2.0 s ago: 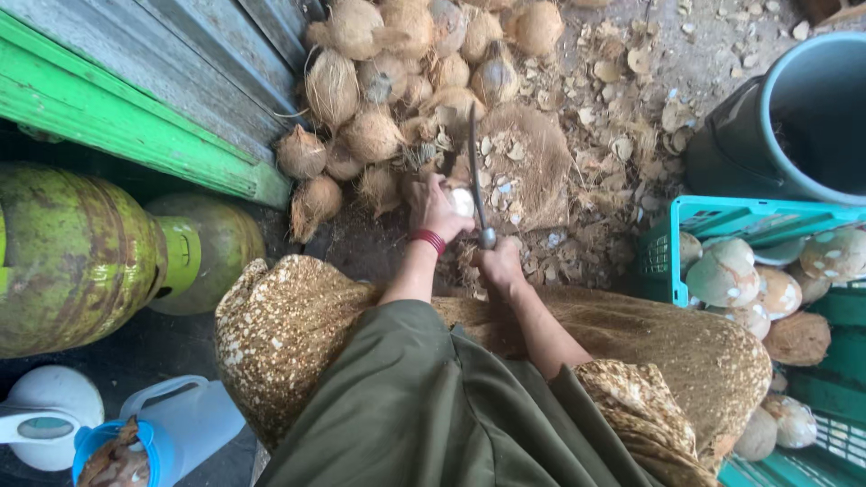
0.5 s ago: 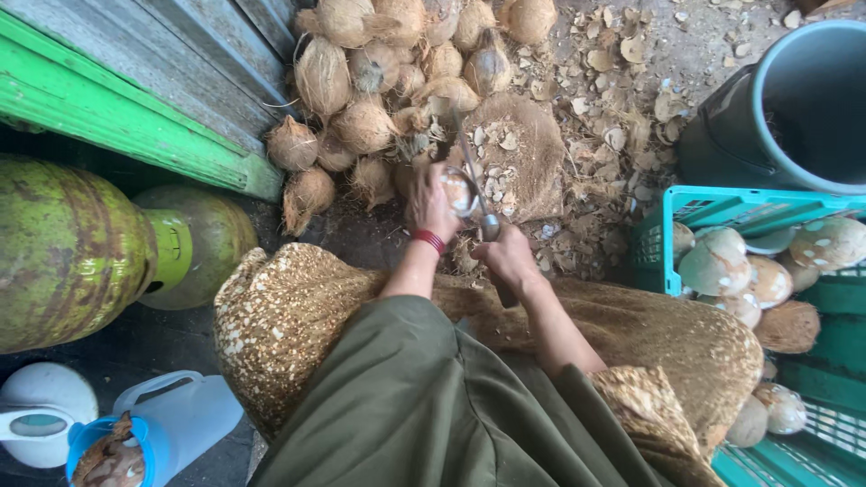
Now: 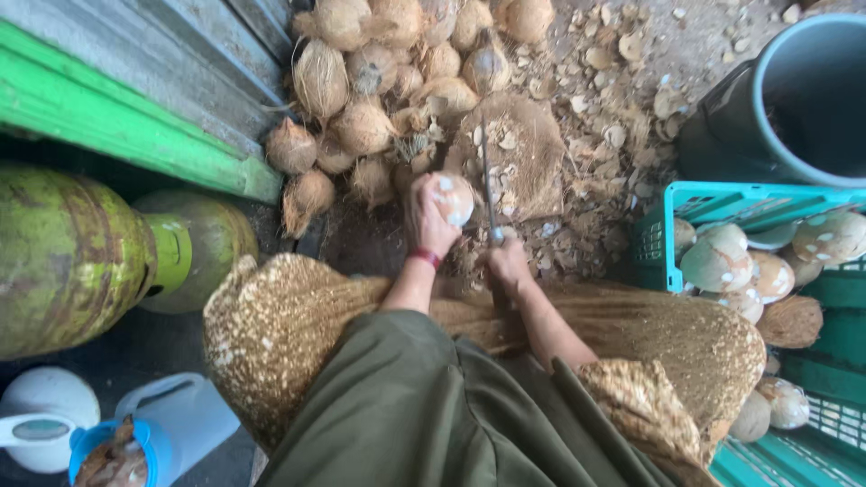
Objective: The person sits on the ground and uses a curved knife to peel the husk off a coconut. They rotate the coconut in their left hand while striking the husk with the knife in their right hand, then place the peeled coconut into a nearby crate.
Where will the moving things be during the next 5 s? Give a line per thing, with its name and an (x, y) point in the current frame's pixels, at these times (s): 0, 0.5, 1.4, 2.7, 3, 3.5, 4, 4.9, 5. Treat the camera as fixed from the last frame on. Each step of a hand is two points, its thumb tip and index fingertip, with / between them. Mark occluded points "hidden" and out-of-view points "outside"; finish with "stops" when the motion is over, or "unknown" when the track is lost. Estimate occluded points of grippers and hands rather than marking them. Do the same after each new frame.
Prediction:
curved knife: (490, 203) (478, 201) (492, 185) (481, 200) (476, 197) (481, 192) stops
right hand: (482, 256)/(489, 242) (464, 252)/(472, 248) (481, 239)/(490, 229) (466, 253)/(473, 248) (476, 255)/(489, 244) (478, 245)/(488, 233) (471, 247)/(476, 235) (474, 246)/(482, 228) (476, 234)/(484, 218)

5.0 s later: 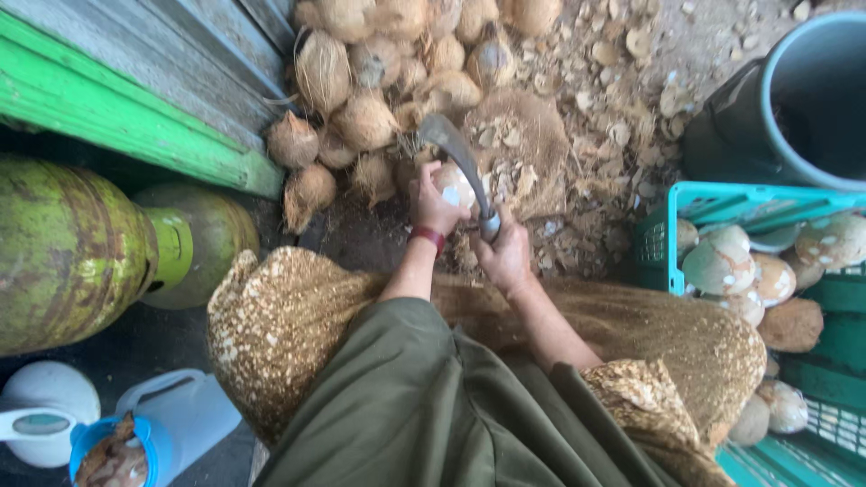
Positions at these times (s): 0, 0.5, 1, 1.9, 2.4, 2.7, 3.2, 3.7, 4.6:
partly shelled coconut: (452, 188) (449, 195) (454, 192) (461, 200) (461, 203) (459, 198) (455, 199) (458, 196) (451, 196)
curved knife: (478, 188) (478, 204) (484, 203) (484, 194) (483, 197) (487, 192) (494, 204) (498, 206) (478, 203)
left hand: (471, 211)/(438, 160) (470, 212)/(434, 162) (481, 221)/(438, 157) (470, 208)/(458, 165) (475, 220)/(460, 169) (475, 218)/(452, 164) (474, 223)/(449, 163) (475, 223)/(454, 163) (472, 221)/(439, 164)
right hand: (478, 234)/(486, 218) (465, 250)/(468, 252) (474, 252)/(482, 252) (482, 245)/(494, 229) (480, 243)/(493, 232) (478, 247)/(488, 241) (485, 256)/(493, 256) (481, 255)/(487, 254) (474, 250)/(484, 238)

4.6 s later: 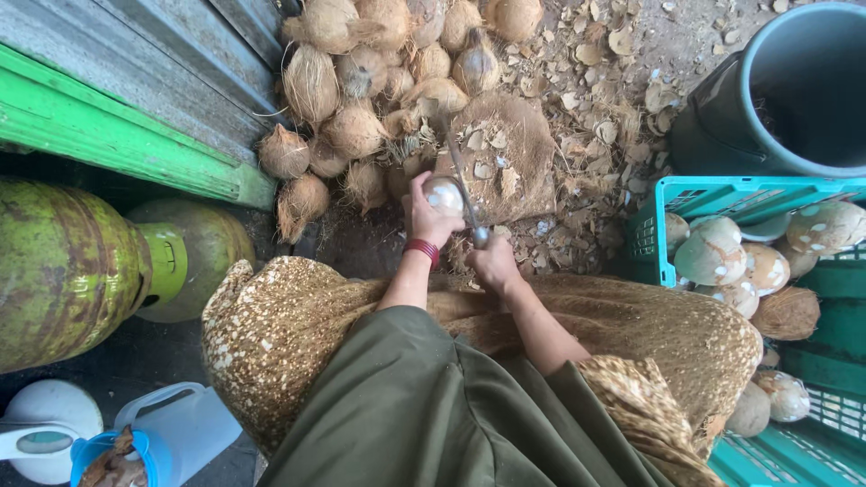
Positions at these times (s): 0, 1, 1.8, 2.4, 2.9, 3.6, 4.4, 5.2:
left hand: (464, 222)/(428, 168) (465, 217)/(433, 165) (464, 218)/(431, 162) (473, 217)/(435, 172) (463, 221)/(443, 167) (465, 219)/(446, 168) (456, 217)/(426, 175) (455, 224)/(421, 176)
right hand: (467, 251)/(476, 240) (466, 253)/(475, 251) (466, 260)/(473, 258) (473, 253)/(480, 235) (477, 256)/(485, 248) (473, 242)/(484, 221) (465, 254)/(472, 239) (460, 265)/(467, 257)

